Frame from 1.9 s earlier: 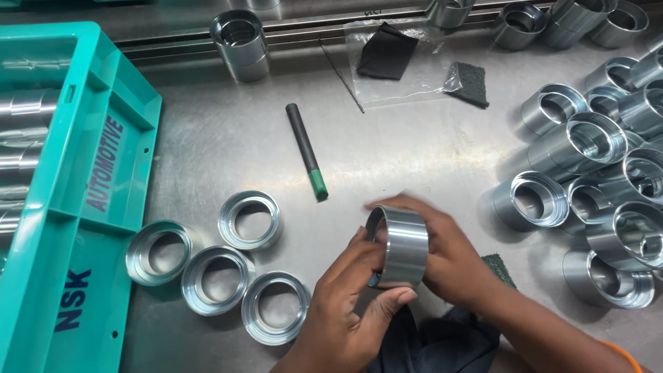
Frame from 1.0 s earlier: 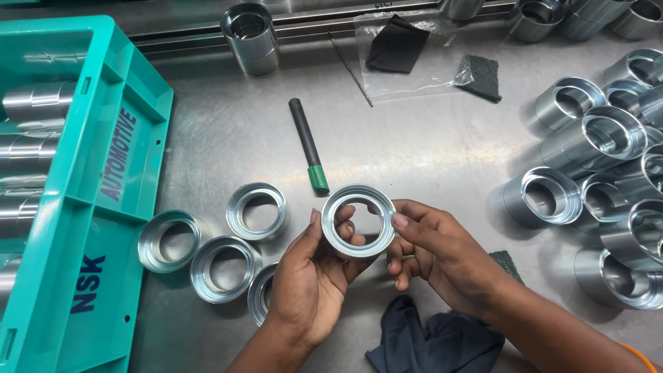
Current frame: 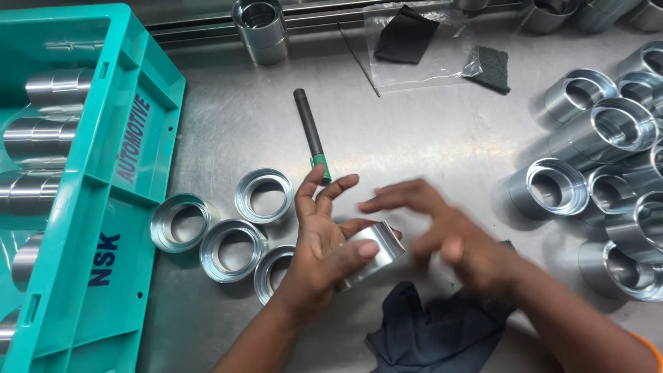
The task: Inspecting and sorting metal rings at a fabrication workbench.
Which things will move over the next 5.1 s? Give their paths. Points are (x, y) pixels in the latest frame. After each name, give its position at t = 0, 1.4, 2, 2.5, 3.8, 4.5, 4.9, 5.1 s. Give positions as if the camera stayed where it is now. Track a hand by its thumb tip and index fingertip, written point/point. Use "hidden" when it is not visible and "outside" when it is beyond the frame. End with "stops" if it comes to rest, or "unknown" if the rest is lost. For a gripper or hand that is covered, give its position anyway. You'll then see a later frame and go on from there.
steel ring: (371, 252) (270, 224) stops
steel ring: (549, 189) (410, 240) (409, 243) (371, 222) (371, 265) (300, 259) (289, 271) (289, 271)
steel ring: hidden hidden hidden hidden hidden (607, 99) (452, 210) (429, 269)
left hand: (364, 238)/(320, 166) (424, 288)/(411, 254) (424, 286)/(412, 256) (324, 213)/(363, 213) (375, 249)/(361, 200) (354, 268)/(356, 249) (398, 258)/(365, 207) (425, 287)/(422, 272)
right hand: (439, 241)/(408, 261) (403, 238)/(385, 232) (397, 237)/(383, 234) (401, 223)/(377, 223) (468, 197)/(467, 197) (578, 145)/(584, 114) (485, 216)/(454, 193) (436, 239)/(416, 220)

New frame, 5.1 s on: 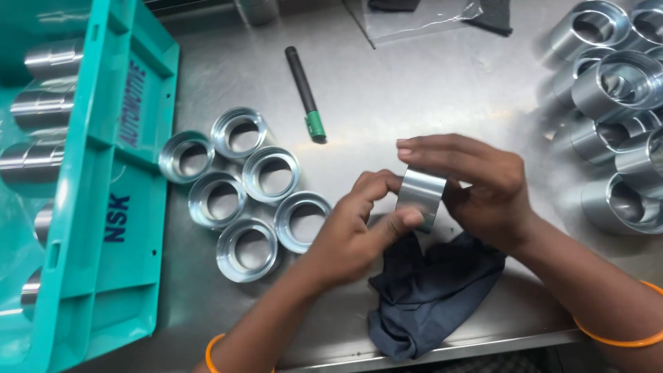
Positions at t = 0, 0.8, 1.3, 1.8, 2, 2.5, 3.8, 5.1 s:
steel ring: (420, 199) (410, 185) (384, 164) (372, 187) (377, 201) (378, 199) (355, 208) hidden
steel ring: hidden hidden outside outside outside outside (313, 10) (461, 153)
steel ring: hidden hidden outside outside outside outside outside (396, 143)
steel ring: hidden hidden hidden outside outside outside outside (425, 93)
left hand: (414, 212)/(414, 203) (424, 226)/(415, 197) (340, 161)/(376, 158) (310, 155)/(381, 150) (326, 154)/(363, 143) (411, 222)/(366, 120) (377, 216)/(357, 181) outside
right hand: (427, 171)/(406, 152) (404, 185)/(380, 156) (414, 160)/(389, 158) (411, 213)/(394, 172) (416, 286)/(361, 211) (443, 156)/(416, 161) (324, 31)/(307, 20) (400, 172)/(384, 150)

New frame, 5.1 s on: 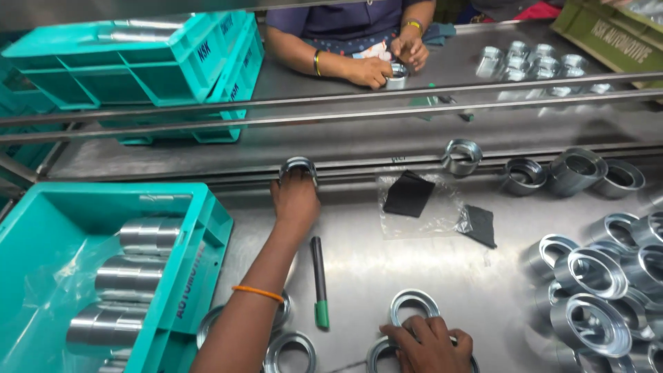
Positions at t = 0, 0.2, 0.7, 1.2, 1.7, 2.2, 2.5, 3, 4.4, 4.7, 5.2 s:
steel ring: (456, 354) (450, 358) hidden hidden hidden outside outside outside hidden (145, 353) hidden
steel ring: (390, 357) (385, 363) outside outside outside outside outside outside outside outside hidden
steel ring: (414, 311) (406, 313) (430, 370) (430, 370) (430, 370) (430, 370) outside outside hidden outside hidden
steel ring: hidden hidden hidden (345, 258) (345, 258) (345, 258) (345, 268) outside outside outside hidden
black marker with green cap: (319, 283) (319, 283) (319, 283) (319, 283) (329, 241) (331, 239) (320, 226) stops
thin metal rod: (350, 365) (350, 365) (350, 365) (346, 329) (341, 313) (359, 201) (352, 190) stops
left hand: (309, 196)/(307, 177) (313, 203)/(306, 183) (304, 195)/(307, 189) (307, 198)/(310, 191) (316, 200)/(304, 176) (340, 257)/(334, 238) (369, 280)/(364, 264) outside outside outside outside
right hand: (400, 361)/(385, 332) (399, 355)/(382, 327) outside (376, 338)/(377, 335) (372, 322)/(373, 319) (378, 211)/(379, 200) (421, 339)/(411, 323) (440, 371)/(449, 363) unknown

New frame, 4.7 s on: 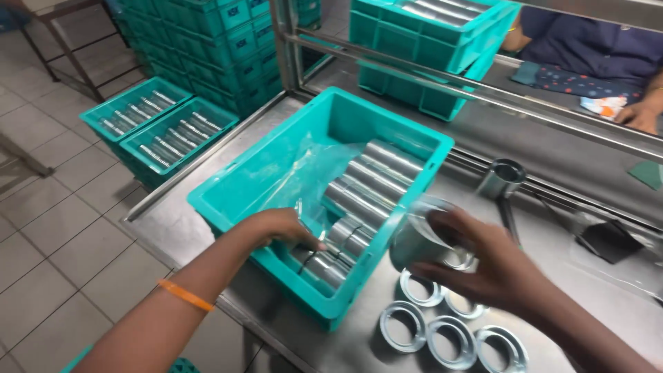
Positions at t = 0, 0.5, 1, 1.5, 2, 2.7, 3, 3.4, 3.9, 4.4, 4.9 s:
steel ring: (466, 300) (466, 300) (466, 300) (469, 288) (505, 294) hidden hidden hidden hidden hidden hidden
steel ring: (452, 342) (452, 342) (452, 342) (445, 333) (396, 251) (353, 180) hidden hidden hidden hidden hidden
steel ring: (500, 351) (503, 345) (505, 339) (473, 281) (525, 285) hidden hidden hidden hidden hidden hidden
steel ring: (458, 259) (458, 259) (458, 259) (458, 259) (458, 259) (458, 259) (458, 259) (485, 290) (458, 296) (335, 192) hidden
steel ring: (423, 287) (423, 287) (423, 287) (423, 287) (423, 287) (423, 287) (423, 287) (423, 287) (440, 298) (340, 191) hidden
steel ring: (403, 326) (403, 326) (410, 322) (436, 318) (390, 248) (346, 183) hidden hidden hidden hidden hidden
teal plastic crate: (323, 202) (323, 202) (323, 202) (323, 202) (323, 202) (323, 202) (323, 202) (323, 202) (347, 205) (352, 211) (363, 202)
left hand: (322, 250)/(294, 246) (329, 258)/(305, 248) (424, 347)/(413, 323) (476, 364)/(460, 347) unknown
right hand: (420, 274)/(418, 229) (318, 238)/(312, 225) (491, 368)/(497, 347) (468, 316)/(473, 302) (511, 310)/(515, 297) (368, 164)/(362, 159) (442, 201)/(440, 189) (470, 297)/(481, 298) (441, 315)/(450, 306) (344, 215)/(324, 192) (457, 230)/(450, 218)

